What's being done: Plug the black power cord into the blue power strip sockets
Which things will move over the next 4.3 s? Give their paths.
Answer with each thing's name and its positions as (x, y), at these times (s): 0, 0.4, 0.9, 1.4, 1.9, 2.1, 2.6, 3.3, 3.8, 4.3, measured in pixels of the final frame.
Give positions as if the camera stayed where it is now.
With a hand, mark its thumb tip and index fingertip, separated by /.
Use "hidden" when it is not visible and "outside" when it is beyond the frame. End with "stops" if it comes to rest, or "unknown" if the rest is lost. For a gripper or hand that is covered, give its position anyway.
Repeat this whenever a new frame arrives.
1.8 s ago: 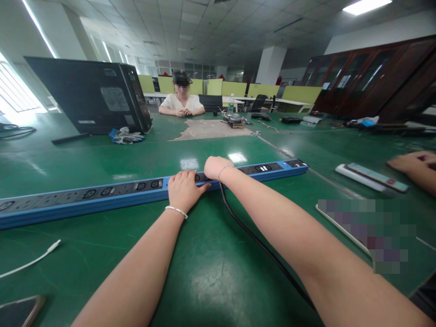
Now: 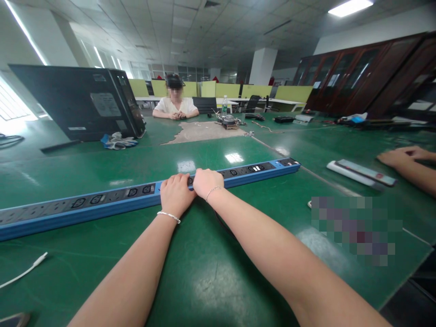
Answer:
black power cord: (219, 218) (220, 223) (221, 223) (221, 225) (223, 233) (222, 233) (222, 230) (224, 237) stops
left hand: (194, 185)/(190, 177) (195, 187)/(190, 177) (196, 187)/(190, 177) (195, 186)/(189, 176) (194, 186)/(190, 175) (196, 186)/(190, 175) (209, 176)/(201, 174) (204, 175)/(201, 176) stops
right hand: (197, 178)/(197, 179) (195, 178)/(196, 179) (194, 179)/(196, 179) (195, 180)/(196, 180) (196, 178)/(196, 181) (195, 174)/(193, 175) (219, 175)/(214, 171) stops

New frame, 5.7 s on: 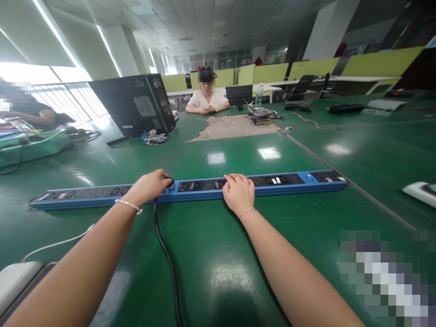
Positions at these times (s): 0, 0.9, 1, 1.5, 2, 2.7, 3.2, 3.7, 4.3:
black power cord: (166, 250) (164, 252) (166, 251) (165, 250) (166, 251) (169, 252) (169, 241) (128, 254) (125, 256)
left hand: (170, 180)/(167, 181) (173, 183)/(169, 183) (174, 183)/(170, 183) (175, 184)/(170, 184) (175, 184)/(170, 184) (173, 185)/(168, 185) (159, 170)/(154, 171) (131, 178)/(124, 181) (134, 185)/(129, 186)

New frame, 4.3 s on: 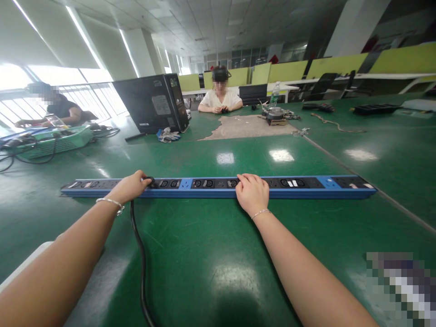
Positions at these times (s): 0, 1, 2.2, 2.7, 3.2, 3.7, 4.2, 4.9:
black power cord: (140, 245) (139, 247) (144, 248) (144, 248) (138, 238) (150, 252) (162, 251) (164, 253)
left hand: (150, 179)/(146, 180) (154, 180)/(149, 180) (154, 180)/(148, 180) (153, 179)/(148, 181) (134, 156)/(127, 159) (170, 173)/(164, 182) (184, 180)/(181, 191) (186, 180)/(182, 183)

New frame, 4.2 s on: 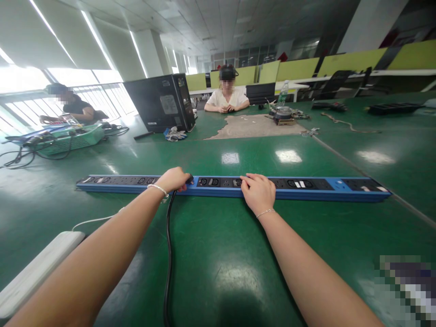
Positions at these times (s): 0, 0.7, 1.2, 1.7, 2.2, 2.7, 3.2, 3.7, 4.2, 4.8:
left hand: (191, 178)/(187, 188) (192, 178)/(188, 181) (194, 178)/(189, 179) (188, 189)/(184, 177) (183, 187)/(185, 176) stops
right hand: (245, 181)/(240, 179) (245, 181)/(240, 179) (245, 181)/(241, 179) (235, 186)/(233, 174) (184, 186)/(184, 176) (185, 186)/(185, 176) (185, 186)/(185, 176) (185, 188)/(186, 176) (185, 186)/(184, 177) (185, 184)/(185, 177)

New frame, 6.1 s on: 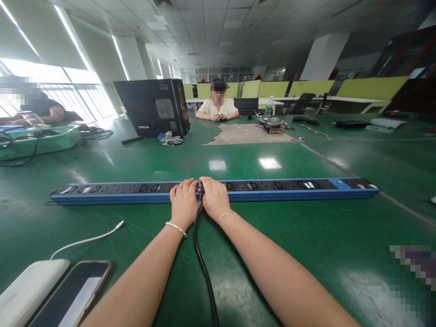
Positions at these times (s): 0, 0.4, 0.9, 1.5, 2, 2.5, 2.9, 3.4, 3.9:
black power cord: (198, 249) (201, 245) (225, 249) (273, 249) (263, 248) (255, 249) (257, 249) (263, 250) (259, 250)
right hand: (203, 187)/(199, 180) (206, 183)/(203, 174) (225, 179)/(221, 176) (244, 174)/(238, 175) (239, 176)/(236, 174) (240, 177)/(237, 173) (241, 176)/(237, 174) (242, 179)/(237, 178) (238, 180)/(235, 177)

